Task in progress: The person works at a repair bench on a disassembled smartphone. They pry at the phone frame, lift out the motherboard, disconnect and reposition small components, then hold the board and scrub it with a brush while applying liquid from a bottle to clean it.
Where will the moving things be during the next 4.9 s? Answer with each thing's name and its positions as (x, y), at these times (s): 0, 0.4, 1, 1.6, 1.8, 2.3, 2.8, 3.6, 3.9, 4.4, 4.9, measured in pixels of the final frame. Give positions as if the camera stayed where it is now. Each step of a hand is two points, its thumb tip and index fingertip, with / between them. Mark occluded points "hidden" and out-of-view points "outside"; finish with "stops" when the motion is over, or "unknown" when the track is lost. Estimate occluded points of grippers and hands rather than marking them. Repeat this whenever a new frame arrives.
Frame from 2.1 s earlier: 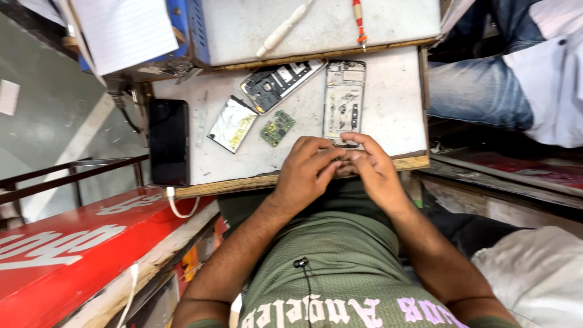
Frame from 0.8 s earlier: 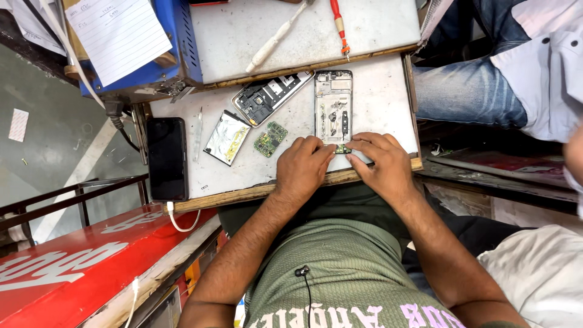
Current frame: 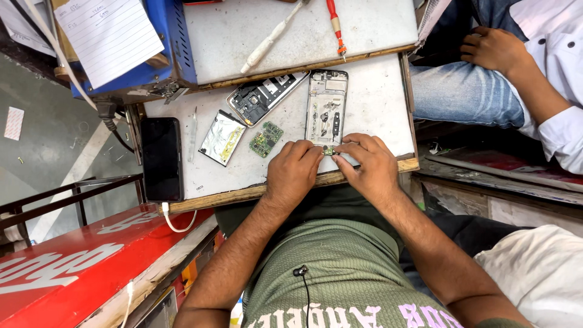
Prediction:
silver phone frame: (326, 109) (325, 109) (325, 110) (316, 115) (316, 114) (310, 111) stops
small green charging board: (329, 150) (327, 148) (328, 150) (328, 153) (327, 153) (318, 150) (311, 150) stops
white toothbrush: (271, 39) (271, 39) (271, 39) (271, 39) (271, 39) (271, 39) (271, 39) outside outside outside (228, 100)
left hand: (320, 158)/(320, 150) (319, 155)/(318, 147) (320, 163)/(319, 147) (318, 164)/(317, 151) (319, 164)/(319, 152) (306, 159)/(308, 148) (242, 103)/(232, 85) outside outside outside (221, 129)/(218, 98)
right hand: (337, 158)/(340, 149) (335, 156)/(339, 147) (335, 156)/(338, 131) (340, 155)/(343, 138) (337, 156)/(343, 141) (334, 157)/(332, 149) (499, 112)/(566, 101) outside outside outside unknown

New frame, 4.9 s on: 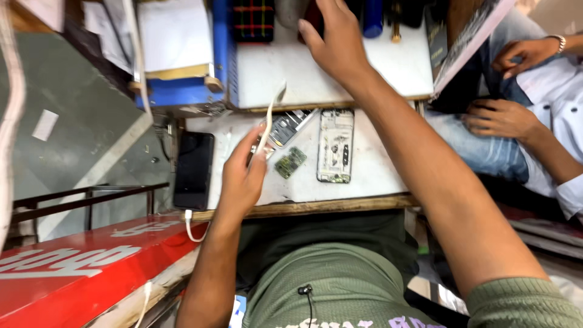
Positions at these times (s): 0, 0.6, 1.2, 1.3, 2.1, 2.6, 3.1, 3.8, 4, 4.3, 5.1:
silver phone frame: (335, 146) (336, 142) (337, 139) (337, 138) (338, 138) (338, 139) (340, 138) (338, 137) (337, 137) (336, 134) (341, 128)
white toothbrush: (268, 126) (313, 181) (320, 179) (313, 181) (308, 183) (312, 183) (320, 182) (310, 185) (310, 185) (310, 184) (273, 140)
left hand: (264, 149)/(265, 123) (295, 188)/(309, 176) (297, 189)/(311, 175) (298, 188)/(313, 175) (298, 191)/(309, 177) (301, 192)/(311, 178) (301, 192)/(311, 179) (301, 191)/(308, 181) (301, 189)/(309, 179) (301, 190)/(309, 179) (270, 152)/(272, 142)

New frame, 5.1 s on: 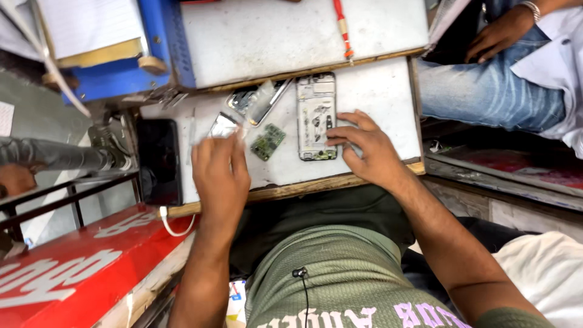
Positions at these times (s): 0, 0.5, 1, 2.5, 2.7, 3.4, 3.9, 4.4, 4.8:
green motherboard: (268, 142) (271, 139) (317, 154) (338, 141) (337, 140) (342, 141) (343, 138) (344, 131) (346, 125)
white toothbrush: (244, 128) (274, 151) (304, 152) (313, 155) (315, 149) (317, 160) (316, 163) (314, 144) (308, 145)
left hand: (240, 146)/(240, 134) (269, 164)/(251, 137) (295, 182)/(286, 153) (310, 184)/(325, 154) (312, 188)/(328, 158) (309, 187)/(324, 157) (307, 188)/(318, 157) (304, 174)/(315, 145) (303, 170)/(306, 143)
right hand: (350, 147)/(330, 134) (351, 142)/(338, 135) (340, 119)/(300, 120) (380, 107)/(340, 107) (381, 109)/(337, 108) (389, 110)/(346, 107) (389, 110)/(350, 103) (378, 101)/(346, 96) (376, 96)/(344, 97)

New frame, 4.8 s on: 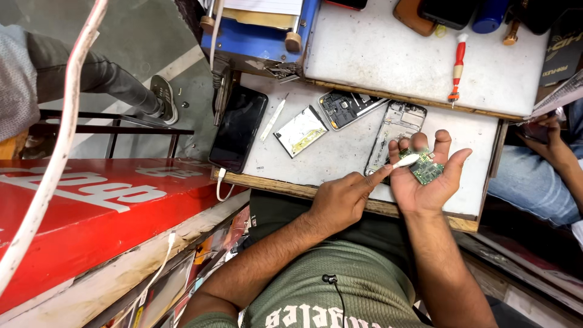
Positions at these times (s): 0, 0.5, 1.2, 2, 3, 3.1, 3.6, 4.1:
green motherboard: (423, 166) (420, 166) (409, 167) (409, 173) (406, 180) (406, 180) (410, 178) (414, 179)
white toothbrush: (386, 169) (377, 166) (378, 195) (383, 205) (377, 194) (372, 183) stops
left hand: (369, 191)/(389, 167) (362, 200)/(388, 180) (356, 207)/(384, 188) (362, 213)/(389, 193) (357, 215)/(381, 196) (355, 212)/(378, 192) (360, 211)/(383, 192) (361, 210)/(384, 192)
right hand: (473, 150)/(439, 140) (472, 151)/(439, 135) (462, 154)/(431, 135) (464, 163)/(430, 143) (460, 166)/(427, 147) (459, 164)/(425, 146) (463, 165)/(428, 153) (468, 166)/(432, 149)

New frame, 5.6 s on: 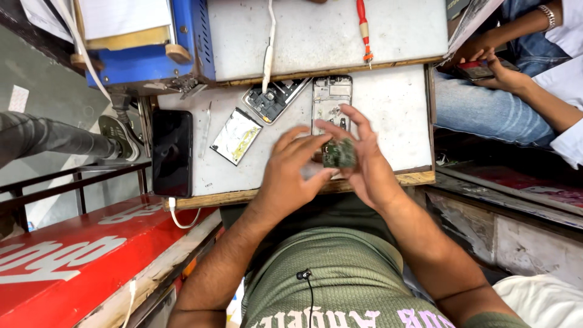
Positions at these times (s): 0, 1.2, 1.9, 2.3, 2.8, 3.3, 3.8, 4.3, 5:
green motherboard: (338, 153) (306, 139) (280, 130) (286, 129) (288, 130) (287, 132) (283, 133) (269, 136) (285, 138)
left hand: (331, 174)/(328, 137) (309, 160)/(318, 142) (283, 147)/(286, 129) (292, 147)/(291, 129) (293, 149)/(292, 131) (292, 152)/(293, 134) (286, 151)/(291, 135) (280, 157)/(277, 130) (284, 156)/(270, 126)
right hand: (374, 136)/(348, 109) (316, 147)/(319, 141) (287, 129)/(285, 120) (290, 128)/(289, 121) (292, 128)/(292, 121) (291, 132)/(290, 125) (337, 121)/(329, 113) (543, 177)/(542, 165) (313, 163)/(314, 138)

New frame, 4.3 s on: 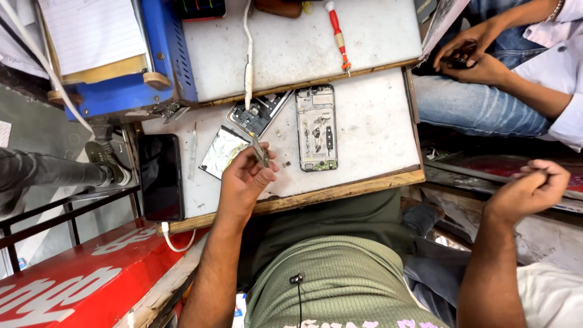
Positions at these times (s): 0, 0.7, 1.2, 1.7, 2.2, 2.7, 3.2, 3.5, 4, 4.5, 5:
silver phone frame: (317, 128) (318, 128) (311, 124) (325, 154) (335, 161) (338, 150) (337, 148) (334, 149) (332, 145) (323, 147) (311, 152)
green motherboard: (260, 151) (275, 152) (277, 155) (288, 144) (318, 130) (321, 127) (321, 126) (320, 128) (320, 125) (317, 128) (328, 137)
small green charging board: (321, 165) hidden hidden (340, 193) (345, 193) (348, 188) (348, 187) (347, 188) (348, 186) (340, 190) hidden
left hand: (272, 172)/(267, 145) (277, 169)/(260, 142) (280, 172)/(260, 145) (290, 163)/(273, 135) (315, 150)/(302, 120) (319, 145)/(306, 116) (321, 145)/(307, 118) (318, 147)/(304, 118) (315, 146)/(306, 120) (308, 160)/(299, 136) (335, 202)/(325, 167)
right hand: (532, 166)/(530, 156) (306, 174)/(304, 149) (319, 167)/(316, 132) (332, 207)/(336, 167) (345, 168)/(347, 141) (344, 156)/(345, 125) (343, 156)/(343, 122) (342, 146)/(340, 115) (340, 137)/(335, 112) (329, 139)/(325, 110) (340, 145)/(342, 123)

